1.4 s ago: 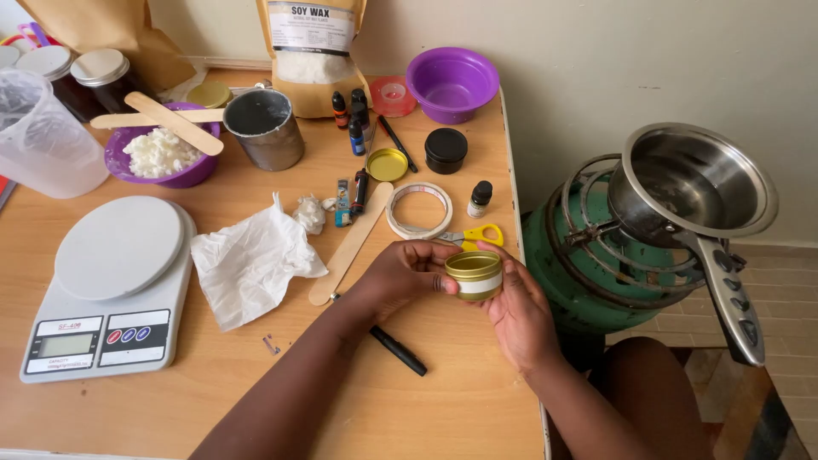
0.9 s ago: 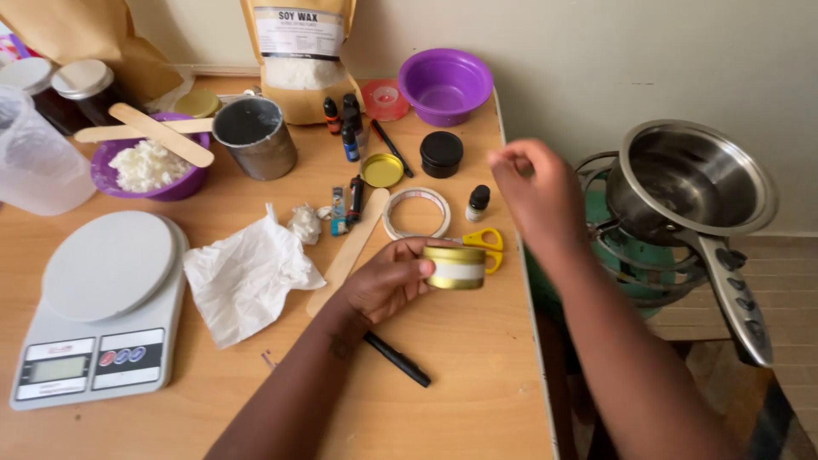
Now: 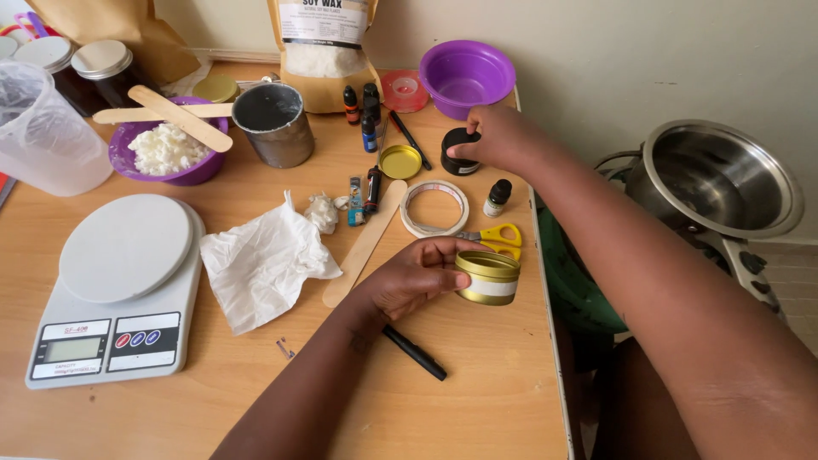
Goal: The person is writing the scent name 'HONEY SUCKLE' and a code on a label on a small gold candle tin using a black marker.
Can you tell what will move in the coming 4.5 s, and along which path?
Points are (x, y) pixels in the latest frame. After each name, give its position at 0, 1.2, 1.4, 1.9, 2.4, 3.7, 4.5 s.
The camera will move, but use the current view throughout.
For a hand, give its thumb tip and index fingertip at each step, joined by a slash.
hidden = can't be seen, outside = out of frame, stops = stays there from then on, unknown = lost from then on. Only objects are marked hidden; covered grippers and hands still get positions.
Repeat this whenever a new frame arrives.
small gold candle tin with white label: (487, 277) (463, 257) (446, 234) (373, 210) (340, 221) (337, 193) (489, 317)
black marker with white end: (414, 353) (414, 353) (403, 348) (440, 328) (484, 308) (415, 335) (586, 272)
black marker cap: (432, 367) (432, 367) hidden hidden hidden (393, 344) hidden
left hand: (468, 282)/(491, 250) (455, 269)/(463, 232) (422, 234)/(449, 217) (307, 207)/(384, 179) (262, 227)/(359, 189) (277, 211)/(355, 169) (459, 348)/(492, 281)
right hand: (456, 154)/(470, 135) (473, 332)/(511, 310) (422, 375)/(424, 366) (445, 340)/(457, 347) (479, 287)/(467, 294) (392, 371)/(397, 338) (577, 254)/(559, 251)

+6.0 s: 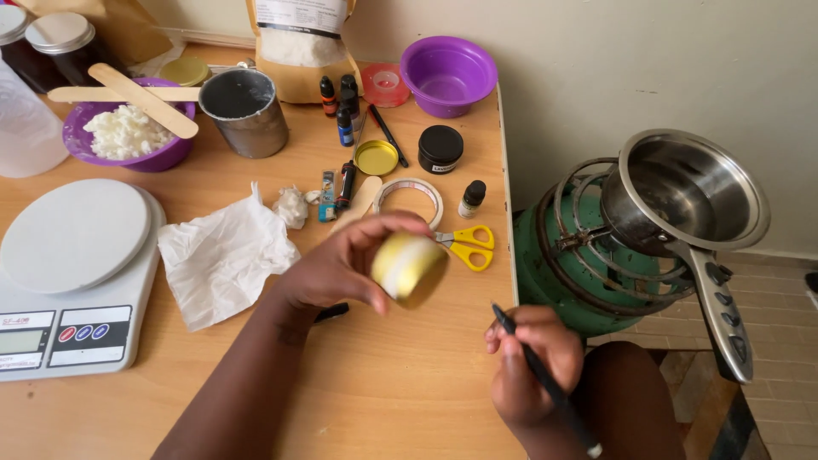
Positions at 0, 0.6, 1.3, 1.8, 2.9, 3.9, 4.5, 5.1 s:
small gold candle tin with white label: (409, 268) (438, 306) (431, 294) (434, 302) (422, 311) stops
black marker with white end: (544, 377) (507, 410) (519, 349) (544, 320) (514, 348) stops
left hand: (383, 314)/(422, 229) (407, 341)/(457, 272) (424, 337)/(447, 273) (427, 344)/(449, 283) (418, 348)/(441, 304) stops
right hand: (513, 341)/(518, 341) (475, 387)/(487, 372) (469, 319)/(465, 308) (488, 312)/(477, 312) (442, 330)/(451, 330) (441, 328)/(447, 328) stops

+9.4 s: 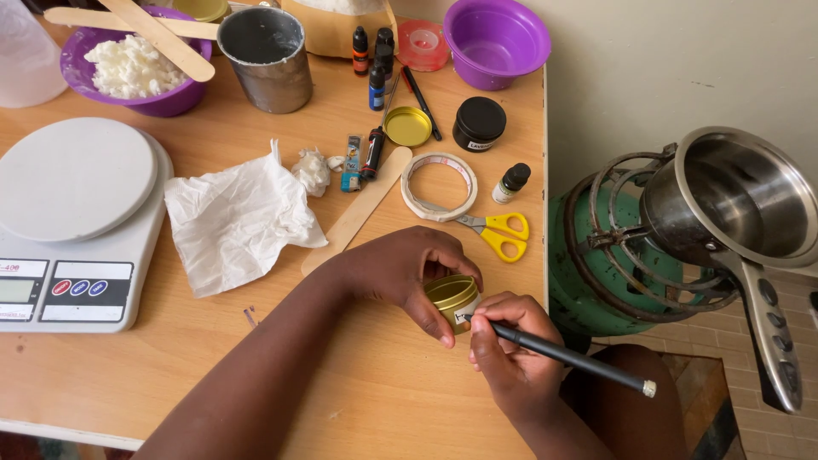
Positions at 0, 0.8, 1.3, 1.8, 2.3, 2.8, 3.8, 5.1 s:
small gold candle tin with white label: (454, 302) (454, 301) (455, 301) (454, 301) (456, 301) (456, 301) (457, 296) (454, 285)
black marker with white end: (560, 354) (560, 358) (559, 357) (560, 355) (559, 357) (575, 353) (570, 348) (571, 326)
left hand: (447, 341)/(477, 290) (448, 342)/(477, 289) (448, 343)/(477, 292) (449, 342)/(478, 291) (449, 342)/(479, 289) (449, 342)/(478, 291) (456, 335)/(488, 280) (449, 328)/(480, 271)
right hand: (478, 320)/(482, 323) (475, 323)/(484, 324) (476, 321)/(480, 319) (477, 322)/(481, 323) (477, 322)/(481, 320) (494, 320)/(499, 320) (495, 316)/(492, 312) (501, 295)/(498, 284)

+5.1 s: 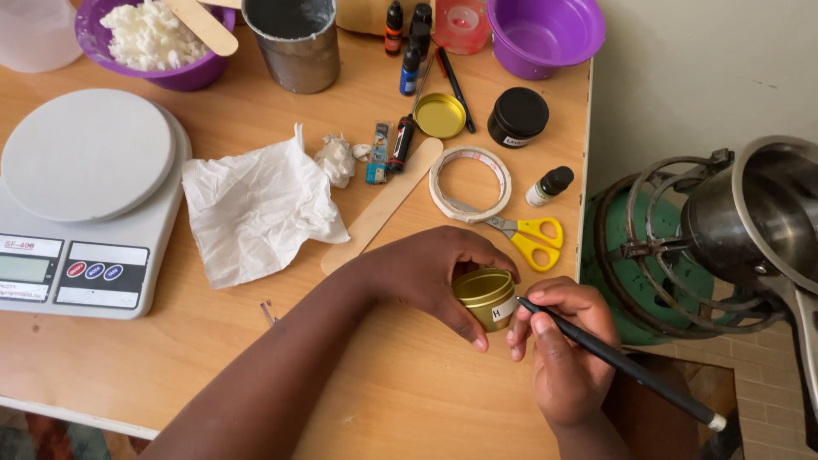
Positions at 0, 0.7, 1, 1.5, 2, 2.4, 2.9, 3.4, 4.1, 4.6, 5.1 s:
small gold candle tin with white label: (487, 299) (486, 281) (480, 278) stops
black marker with white end: (619, 362) (617, 362) (648, 323) (612, 332) (609, 338) (601, 349) stops
left hand: (481, 348)/(515, 284) (489, 322)/(521, 261) (486, 321)/(510, 255) (482, 318)/(511, 258) (480, 326)/(515, 265) stops
right hand: (541, 318)/(536, 304) (546, 320)/(533, 303) (562, 286)/(554, 267) (536, 307)/(531, 287) (529, 303)/(529, 300) (510, 310)/(518, 307) (510, 306)/(516, 301) (507, 306)/(512, 301) (507, 307)/(510, 301) (508, 309)/(513, 305) (507, 310)/(513, 308)

